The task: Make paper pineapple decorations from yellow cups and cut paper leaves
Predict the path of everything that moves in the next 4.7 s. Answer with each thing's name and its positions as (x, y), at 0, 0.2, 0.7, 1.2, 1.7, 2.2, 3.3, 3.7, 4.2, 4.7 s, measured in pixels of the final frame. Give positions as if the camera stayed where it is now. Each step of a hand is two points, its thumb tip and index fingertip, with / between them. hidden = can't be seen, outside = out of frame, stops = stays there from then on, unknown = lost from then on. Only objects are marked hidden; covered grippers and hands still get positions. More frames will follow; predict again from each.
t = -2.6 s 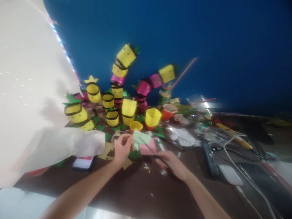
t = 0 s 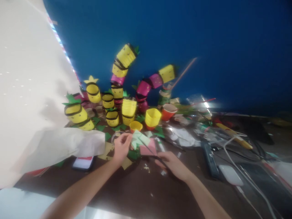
light green paper leaf cutout: (139, 139) (139, 139) (144, 144) stops
left hand: (131, 135)/(132, 137) (132, 135)/(133, 137) (138, 141)/(138, 141) (141, 143)/(137, 145) (139, 141)/(137, 144) (139, 141)/(136, 143) (145, 149)/(141, 156) (145, 149)/(143, 155) stops
right hand: (154, 159)/(164, 166) (154, 160)/(164, 166) (154, 158)/(159, 167) (155, 157)/(160, 169) (154, 158)/(157, 167) (154, 159)/(157, 167) (154, 157)/(157, 168) (154, 155)/(159, 167) (153, 154)/(159, 167) (152, 153)/(158, 166)

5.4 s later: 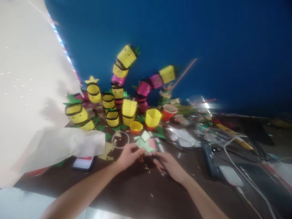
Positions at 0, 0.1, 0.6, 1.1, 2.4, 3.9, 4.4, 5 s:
light green paper leaf cutout: (144, 144) (144, 144) (144, 144) (144, 144) (142, 151) (139, 145) stops
left hand: (145, 149)/(143, 156) (145, 149)/(143, 156) (144, 148)/(142, 156) (144, 147)/(140, 155) (142, 149)/(132, 155) (139, 143)/(137, 148) stops
right hand: (153, 155)/(156, 165) (153, 155)/(156, 165) (154, 156)/(156, 165) (153, 157)/(159, 165) (155, 158)/(161, 167) (157, 155)/(165, 165) (156, 156)/(165, 166) (157, 156)/(162, 167)

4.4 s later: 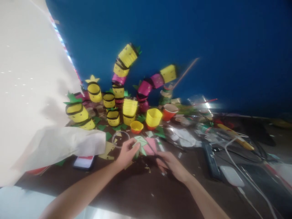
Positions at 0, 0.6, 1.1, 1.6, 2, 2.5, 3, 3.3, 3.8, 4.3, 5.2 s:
light green paper leaf cutout: (140, 145) (138, 144) (137, 144) (136, 143) (136, 143) (135, 143) (135, 142) (135, 142) (140, 140) (148, 149) (153, 149)
black-handled scissors: (156, 155) (154, 155) (154, 155) (154, 155) (153, 155) (154, 155) (154, 155) (159, 154) (162, 149) hidden hidden
left hand: (139, 143)/(138, 149) (139, 142)/(138, 147) (138, 141)/(136, 146) (138, 140)/(136, 145) (138, 140)/(136, 145) (138, 140)/(136, 145) (138, 139)/(136, 144) (137, 139)/(136, 144) (137, 140)/(140, 139) (148, 151)/(147, 150) (148, 161)/(147, 158)
right hand: (157, 155)/(165, 165) (158, 155)/(163, 167) (156, 157)/(160, 166) (155, 158)/(160, 167) (156, 156)/(157, 166) (154, 158)/(156, 166) (153, 160)/(161, 166) (155, 156)/(164, 164) (161, 152)/(161, 149) (154, 151)/(154, 149) (159, 145)/(156, 142)

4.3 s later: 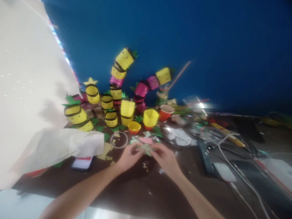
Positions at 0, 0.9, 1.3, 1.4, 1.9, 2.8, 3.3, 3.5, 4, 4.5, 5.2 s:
black-handled scissors: hidden hidden (134, 171) (132, 171) (133, 177) stops
thin white tape roll: (119, 140) (119, 140) (119, 140) (119, 140) (120, 138) (145, 146) (152, 151) (153, 153) (154, 153) (157, 160) (156, 162)
left hand: (145, 150)/(144, 149) (145, 160)/(144, 157) (137, 157)/(134, 155) (131, 155)/(131, 153) (118, 147)/(121, 147) (142, 156)/(143, 150) (124, 139)/(127, 134) (119, 144)/(121, 133) (149, 165)/(154, 163) (158, 176)/(159, 171) (154, 179)/(158, 162)
right hand: (151, 150)/(151, 148) (156, 145)/(153, 142) (149, 144)/(148, 143) (147, 144)/(146, 141) (151, 154)/(146, 151) (158, 152)/(156, 149) (169, 161)/(167, 157) (171, 163)/(169, 158) (174, 165)/(177, 153) (174, 169)/(173, 159) (177, 168)/(175, 165)

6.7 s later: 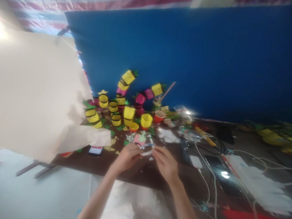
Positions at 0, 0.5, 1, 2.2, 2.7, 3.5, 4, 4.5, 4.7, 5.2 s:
thin white tape roll: (146, 150) (145, 148) (145, 146) (154, 150) (156, 145) (178, 148) (175, 161) (170, 162) (169, 162) (169, 155)
left hand: (141, 155)/(145, 154) (140, 155)/(145, 156) (142, 155)/(145, 155) (155, 156)/(159, 157) (157, 152)/(159, 155) (175, 152)/(175, 156) (166, 161)/(166, 166) (137, 139)/(137, 139) (143, 138)/(140, 136) (142, 137)/(141, 135)
right hand: (156, 155)/(151, 150) (156, 156)/(150, 152) (158, 149)/(155, 146) (162, 155)/(159, 154) (167, 154)/(163, 154) (183, 159)/(177, 153) (177, 163)/(176, 151) (168, 167)/(167, 153) (165, 166)/(166, 154) (161, 157)/(161, 155)

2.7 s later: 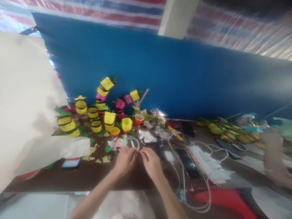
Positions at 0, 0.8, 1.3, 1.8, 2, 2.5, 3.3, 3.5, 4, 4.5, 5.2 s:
light green paper leaf cutout: (123, 142) (123, 142) (123, 142) (123, 142) (124, 140) (123, 139) (126, 147) stops
thin white tape roll: (132, 145) (148, 144) (147, 156) (147, 159) (146, 159) (145, 153) hidden hidden hidden hidden (148, 160)
left hand: (135, 152)/(137, 154) (148, 149)/(149, 152) (142, 159)/(143, 163) (118, 143)/(118, 142) (124, 141)/(121, 139) (123, 140)/(122, 138) (126, 147)/(127, 145) (126, 148)/(127, 146) (126, 149)/(127, 147) (124, 149)/(125, 148) (125, 147)/(124, 148)
right hand: (143, 152)/(140, 153) (155, 154)/(150, 149) (151, 158)/(150, 148) (147, 164)/(145, 152) (144, 165)/(144, 153) (139, 156)/(140, 155) (129, 147)/(129, 148) (129, 148)/(129, 148) (129, 148)/(128, 148) (128, 148)/(130, 146) (130, 148)/(130, 145)

